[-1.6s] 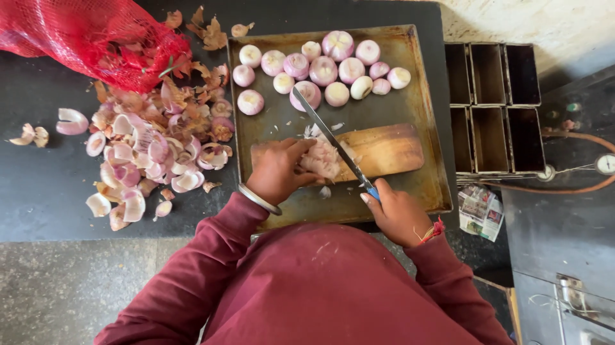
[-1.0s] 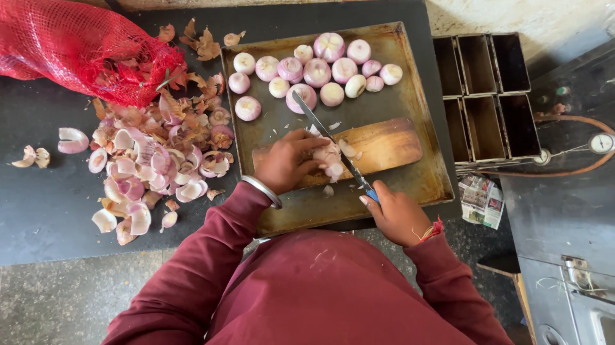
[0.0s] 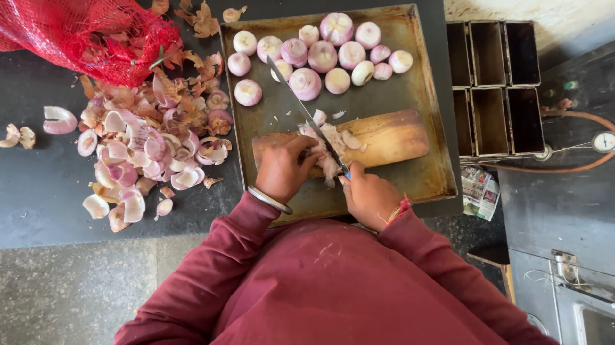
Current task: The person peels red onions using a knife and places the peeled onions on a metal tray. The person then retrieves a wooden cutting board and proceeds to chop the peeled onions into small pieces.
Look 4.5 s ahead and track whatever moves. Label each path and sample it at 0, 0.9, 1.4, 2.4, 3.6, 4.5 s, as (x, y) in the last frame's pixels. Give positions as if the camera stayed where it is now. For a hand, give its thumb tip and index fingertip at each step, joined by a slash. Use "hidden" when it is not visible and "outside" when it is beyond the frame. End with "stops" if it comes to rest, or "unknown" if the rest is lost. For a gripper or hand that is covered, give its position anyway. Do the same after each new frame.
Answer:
blue-handled knife: (314, 126) (335, 141) (312, 133) (323, 132) (311, 117) (318, 120)
chopped red onion: (325, 149) (325, 148) (325, 144) (328, 143) (328, 140) (328, 138)

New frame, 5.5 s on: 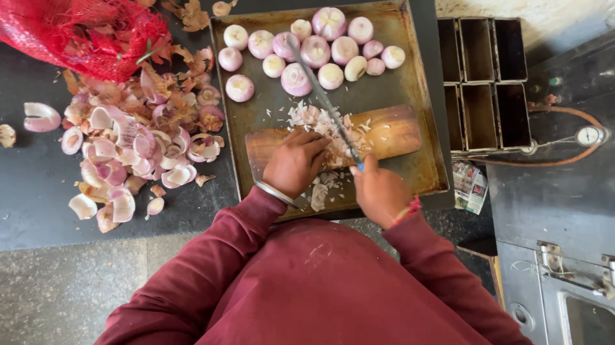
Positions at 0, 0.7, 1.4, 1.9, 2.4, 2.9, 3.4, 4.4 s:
blue-handled knife: (330, 108) (363, 105) (322, 133) (319, 125) (314, 135) (315, 131) (308, 133) (301, 125)
left hand: (324, 155)/(327, 139) (324, 153)/(331, 127) (317, 171)/(319, 150) (313, 167)/(312, 155) (307, 162)/(307, 154) (307, 162)/(306, 146) (307, 160)/(307, 149) (305, 159)/(305, 151)
right hand: (355, 171)/(369, 169) (374, 171)/(382, 177) (353, 182)/(365, 181) (348, 177)/(361, 177) (340, 180)/(356, 176) (344, 176)/(359, 175) (342, 184)/(357, 177) (329, 171)/(343, 168)

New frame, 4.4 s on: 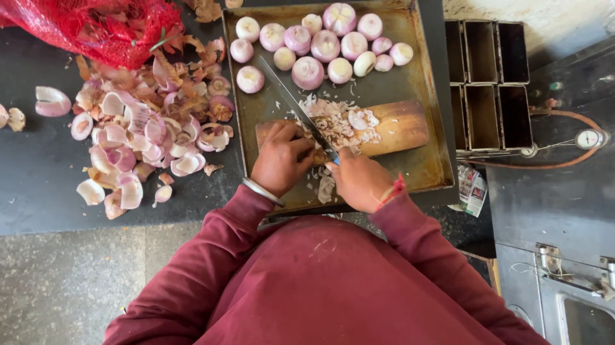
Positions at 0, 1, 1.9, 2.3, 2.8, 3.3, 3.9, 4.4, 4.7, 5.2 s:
blue-handled knife: (306, 120) (351, 121) (373, 106) (398, 121) (397, 123) (400, 120) (335, 122) (325, 122) (324, 114) (313, 115)
chopped red onion: (332, 127) (344, 133) (364, 127) stops
left hand: (310, 153)/(310, 145) (339, 138)/(338, 121) (308, 120)/(305, 105) (324, 123)/(350, 114) (320, 127)/(339, 124) (323, 150)/(335, 136) (325, 148)/(321, 139) (323, 154)/(324, 144) stops
right hand: (333, 165)/(347, 162) (384, 174)/(398, 173) (398, 166)/(411, 168) (409, 178)/(418, 184) (411, 179)/(419, 185) (412, 177)/(420, 183) (363, 169)/(373, 167) (351, 170)/(364, 164) (346, 169)/(359, 165) (344, 169)/(358, 166)

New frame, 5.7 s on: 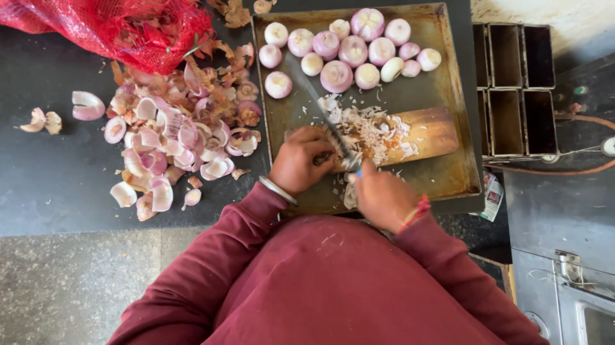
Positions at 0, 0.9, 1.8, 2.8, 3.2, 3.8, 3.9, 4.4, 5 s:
blue-handled knife: (329, 125) (368, 127) (414, 124) (354, 127) (340, 139) (333, 118) (327, 124) (328, 118) (332, 126)
chopped red onion: (373, 134) (372, 120) (378, 113) stops
thin pale onion piece: (350, 196) (350, 196) hidden (334, 163) (337, 156) (335, 151) stops
left hand: (329, 162)/(329, 149) (287, 143)/(266, 116) (331, 211)/(329, 206) (326, 160)/(328, 151) (328, 164)/(328, 154) (328, 163)/(327, 156) (327, 164)/(327, 155) (325, 165)/(326, 156) (327, 164)/(326, 147)
right hand: (352, 176)/(366, 173) (382, 179)/(391, 177) (418, 178)/(428, 182) (382, 187)/(390, 183) (365, 186)/(375, 188) (353, 175)/(367, 177) (352, 179)/(366, 181) (350, 176)/(364, 177) (356, 182)/(369, 181)

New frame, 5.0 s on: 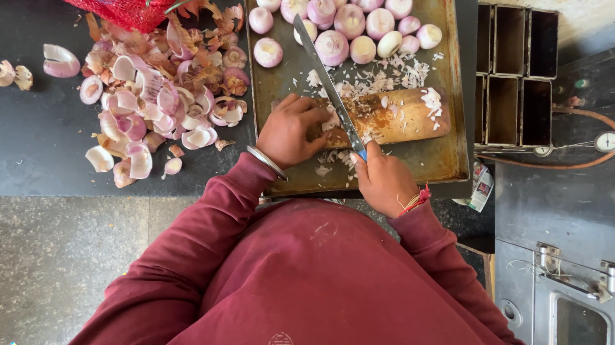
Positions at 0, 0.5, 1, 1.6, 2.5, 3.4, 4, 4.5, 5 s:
blue-handled knife: (333, 96) (329, 97) (328, 99) (323, 95) (338, 121) (458, 70) (443, 125) (431, 106) (422, 114)
small peeled whole onion: (268, 52) (268, 52) (268, 52) (268, 52) (268, 52) (268, 52) (284, 57) (289, 66) (352, 130)
left hand: (326, 137)/(326, 119) (321, 135)/(326, 125) (322, 136)/(325, 126) (322, 136)/(324, 127) (370, 270)/(416, 246) (448, 254)/(460, 250) (285, 79)/(273, 64) (300, 75)/(284, 47) (347, 147)/(337, 109)
right hand: (355, 158)/(368, 157) (352, 158)/(367, 160) (347, 158)/(364, 159) (345, 154)/(362, 157) (366, 187)/(375, 173) (458, 156)/(469, 153) (463, 148)/(472, 143) (464, 160)/(470, 159) (448, 174)/(453, 171)

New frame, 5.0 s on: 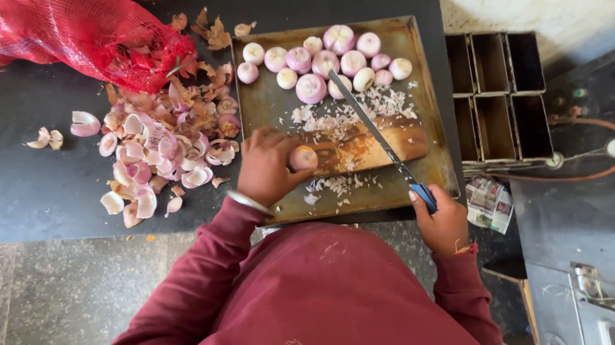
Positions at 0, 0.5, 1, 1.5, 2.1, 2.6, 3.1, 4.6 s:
blue-handled knife: (383, 142) (367, 126) (338, 122) (337, 121) (333, 120) (329, 107) (323, 120) (324, 119)
small peeled whole onion: (304, 159) (331, 152) (332, 147) (333, 149) (331, 138) (329, 139) stops
left hand: (314, 175)/(302, 143) (333, 164)/(332, 138) (332, 155)/(322, 148) (329, 157)/(326, 158) (332, 145)/(326, 138) (321, 145)/(321, 145) stops
right hand: (413, 193)/(420, 191) (381, 194)/(383, 183) (365, 174)/(374, 169) (382, 151)/(393, 148) (374, 153)/(385, 152) (365, 155)/(378, 154) (361, 153)/(373, 153) (357, 152)/(369, 150)

